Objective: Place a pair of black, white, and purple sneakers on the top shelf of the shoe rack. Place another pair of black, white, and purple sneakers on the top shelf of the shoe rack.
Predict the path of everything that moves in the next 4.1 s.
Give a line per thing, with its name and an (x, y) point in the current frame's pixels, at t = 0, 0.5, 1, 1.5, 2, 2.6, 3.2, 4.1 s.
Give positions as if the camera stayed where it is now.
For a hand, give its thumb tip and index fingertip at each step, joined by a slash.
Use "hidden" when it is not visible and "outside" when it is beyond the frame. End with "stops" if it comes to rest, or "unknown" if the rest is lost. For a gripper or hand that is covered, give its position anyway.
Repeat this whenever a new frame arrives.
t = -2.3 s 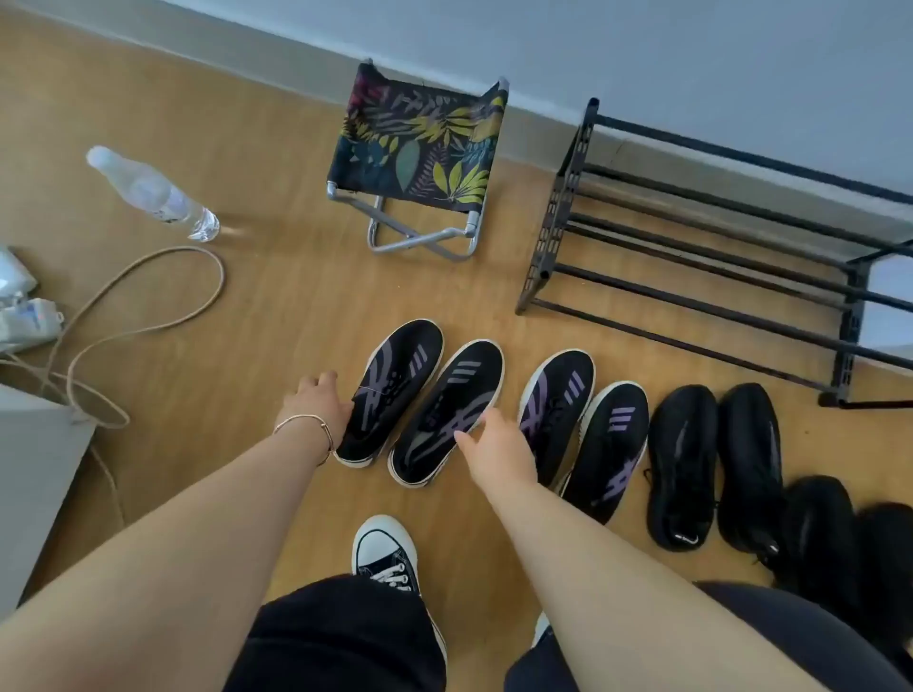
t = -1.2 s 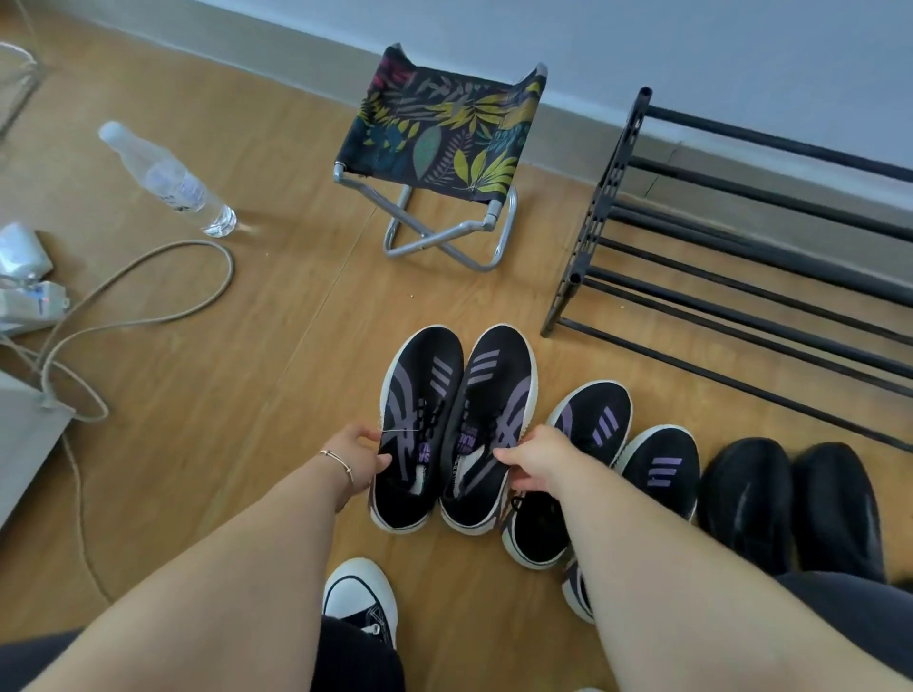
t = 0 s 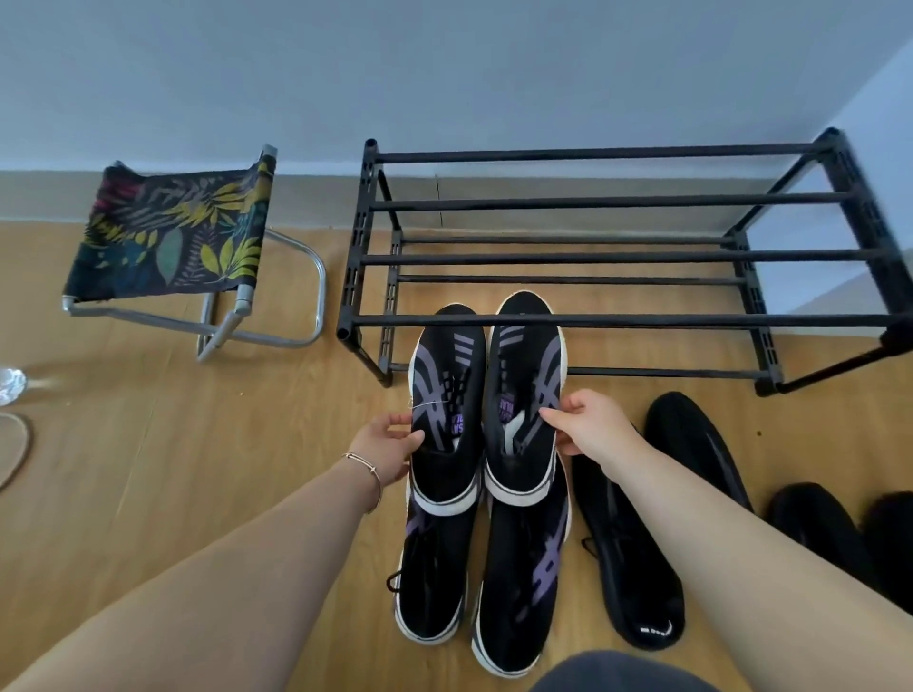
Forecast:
black and purple sneaker: (447, 407) (443, 398) (443, 394) (444, 320) (440, 300) (444, 294) (442, 357) (442, 357)
black and purple sneaker: (524, 397) (518, 389) (514, 389) (509, 309) (500, 292) (499, 288) (531, 282) (531, 282)
left hand: (419, 433)/(417, 421) (421, 469)/(412, 460) (425, 478)/(414, 463) (428, 389)/(415, 378) (419, 359)/(408, 356) (434, 363)/(426, 352) (444, 406)/(430, 358) (419, 539)/(403, 491)
right hand: (542, 411)/(555, 411) (530, 463)/(550, 460) (532, 462)/(545, 459) (538, 376)/(552, 374) (529, 353)/(544, 356) (533, 358)/(545, 355) (531, 395)/(546, 356) (551, 590)/(562, 543)

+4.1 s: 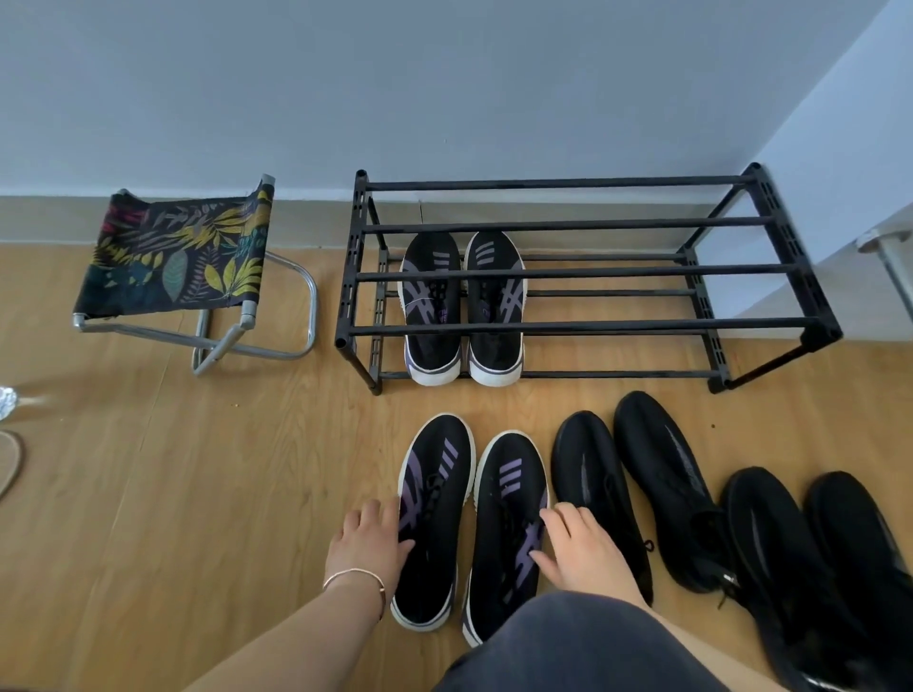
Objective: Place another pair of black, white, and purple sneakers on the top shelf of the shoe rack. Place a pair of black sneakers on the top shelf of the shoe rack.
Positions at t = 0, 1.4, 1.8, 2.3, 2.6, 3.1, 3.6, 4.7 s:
black and purple sneaker: (432, 519) (460, 470) (446, 354) (410, 245) (405, 239) stops
black and purple sneaker: (506, 535) (553, 501) (549, 375) (500, 253) (495, 250) stops
left hand: (411, 532)/(395, 489) (429, 501)/(428, 490) (414, 396)/(421, 391) (390, 268)/(397, 280) (389, 254)/(390, 276) (385, 236)/(387, 261) (381, 210)/(356, 212) (615, 378)/(616, 324)
right hand: (533, 573)/(542, 531) (559, 522)/(564, 500) (566, 400)/(564, 390) (517, 255)/(520, 265) (512, 249)/(523, 259) (518, 245)/(525, 255) (527, 234)/(555, 227) (708, 410)/(740, 358)

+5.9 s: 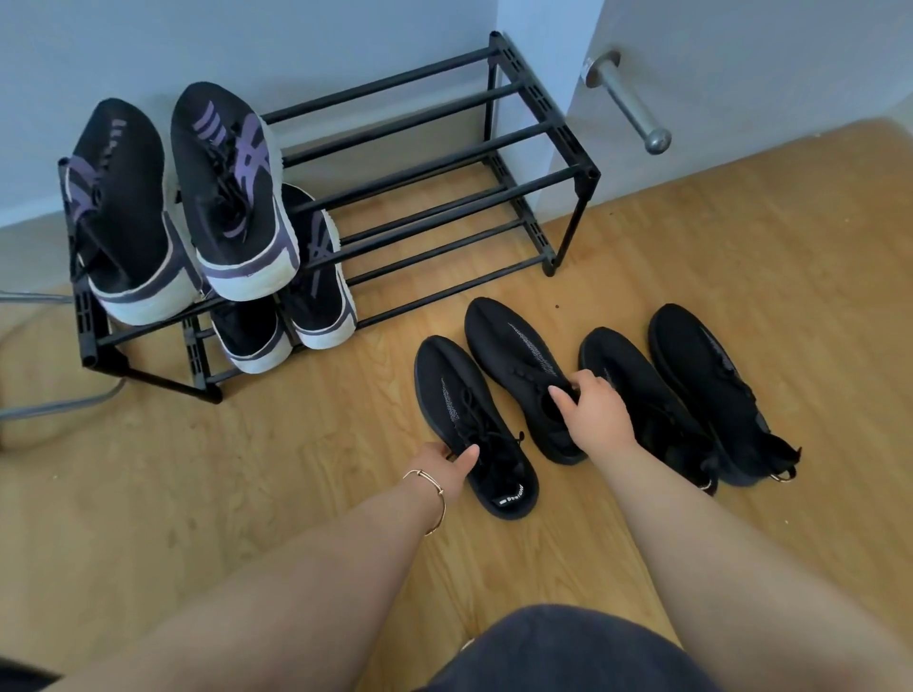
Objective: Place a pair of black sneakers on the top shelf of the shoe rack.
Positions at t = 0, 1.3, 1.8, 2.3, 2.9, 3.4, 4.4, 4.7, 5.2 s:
black sneaker: (474, 425) (457, 375) (462, 353) (445, 275) (390, 163) (377, 175) (369, 141) (369, 139) (359, 137)
black sneaker: (524, 377) (542, 366) (553, 340) (542, 264) (474, 144) (458, 152) (446, 119) stops
left hand: (480, 445)/(455, 460) (437, 409)/(422, 377) (435, 385)/(419, 352) (418, 311)/(397, 285) (376, 191)/(362, 182) (369, 209)/(353, 199) (341, 169)/(334, 161) (331, 168)/(336, 159) (345, 151)/(312, 102)
right hand: (553, 386)/(571, 382) (564, 400)/(574, 391) (582, 369)/(592, 362) (575, 295)/(585, 285) (508, 134)/(513, 135) (498, 147)/(496, 137) (487, 121)/(489, 110) (489, 120)/(488, 107) (481, 111)/(504, 72)

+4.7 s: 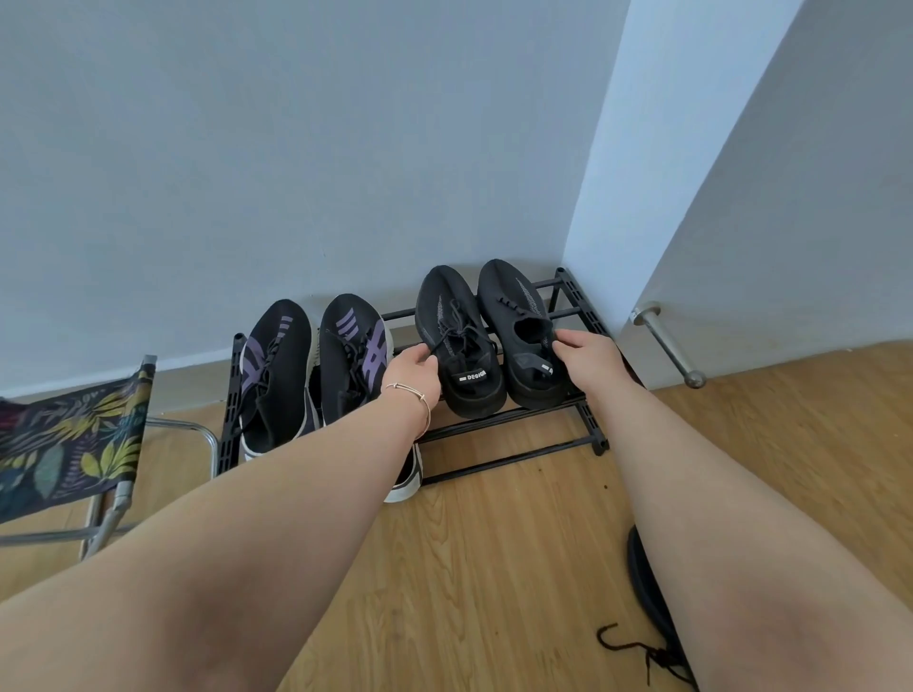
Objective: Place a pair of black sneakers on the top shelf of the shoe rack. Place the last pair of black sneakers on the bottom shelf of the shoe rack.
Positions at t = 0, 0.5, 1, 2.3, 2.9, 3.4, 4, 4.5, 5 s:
black sneaker: (649, 588) (649, 588) (649, 588) (649, 588) (665, 618) (653, 598) (571, 569) (482, 498) (485, 490)
black sneaker: (782, 612) (782, 612) (782, 612) (782, 612) (769, 608) (753, 630) (671, 588) (558, 492) (553, 489)
left hand: (430, 363)/(432, 352) (448, 365)/(429, 327) (491, 384)/(468, 322) (699, 593)/(646, 559) (723, 650)/(678, 650) (701, 645)/(658, 587) (588, 613)/(581, 592) (493, 531)/(484, 517) (490, 524)/(478, 509)
right hand: (556, 344)/(555, 331) (553, 348)/(571, 320) (594, 400)/(635, 356) (826, 597)/(847, 581) (814, 614)/(797, 630) (777, 676)/(783, 665) (697, 624)/(691, 611) (585, 518)/(584, 503) (580, 514)/(583, 496)

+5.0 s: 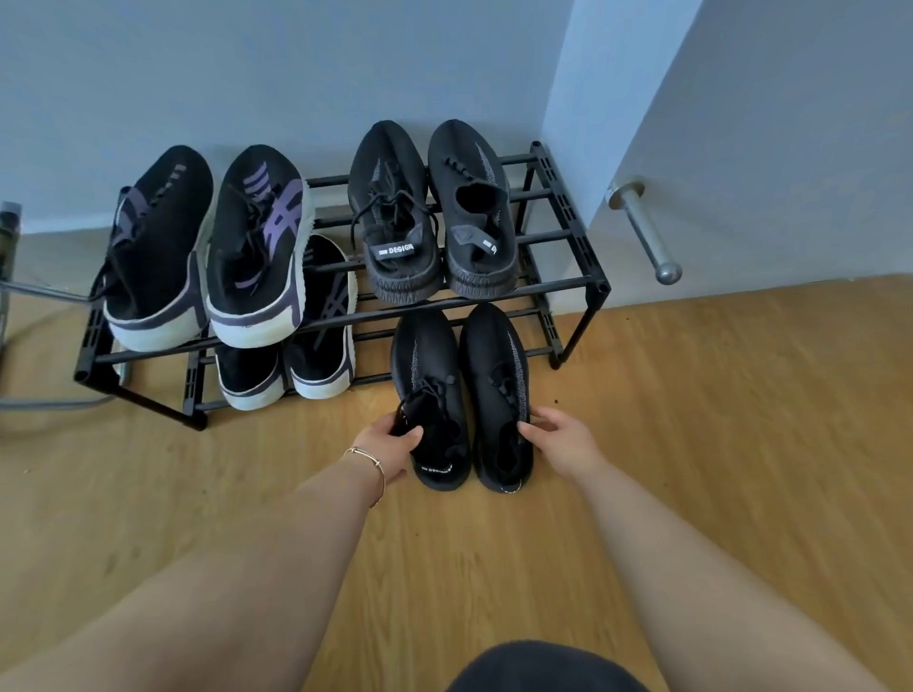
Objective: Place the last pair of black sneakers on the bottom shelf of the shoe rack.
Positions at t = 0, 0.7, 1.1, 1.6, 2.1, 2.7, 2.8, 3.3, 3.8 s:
black sneaker: (431, 398) (429, 398) (433, 386) (426, 369) (426, 369) (424, 350) (423, 345) stops
black sneaker: (496, 398) (496, 399) (498, 383) (493, 367) (495, 365) (500, 336) (498, 334) (491, 331) (486, 334)
left hand: (419, 428)/(411, 413) (443, 452)/(409, 449) (436, 424)/(429, 426) (425, 402)/(413, 399) (430, 413)/(405, 398) (424, 377)/(412, 366) (424, 373)/(415, 363) (423, 362)/(409, 353) (434, 366)/(406, 357)
right hand: (520, 425)/(529, 408) (509, 458)/(518, 450) (522, 423)/(532, 419) (509, 417)/(523, 400) (516, 417)/(527, 402) (523, 361)/(528, 354) (520, 356)/(529, 349) (511, 351)/(516, 344) (507, 356)/(513, 342)

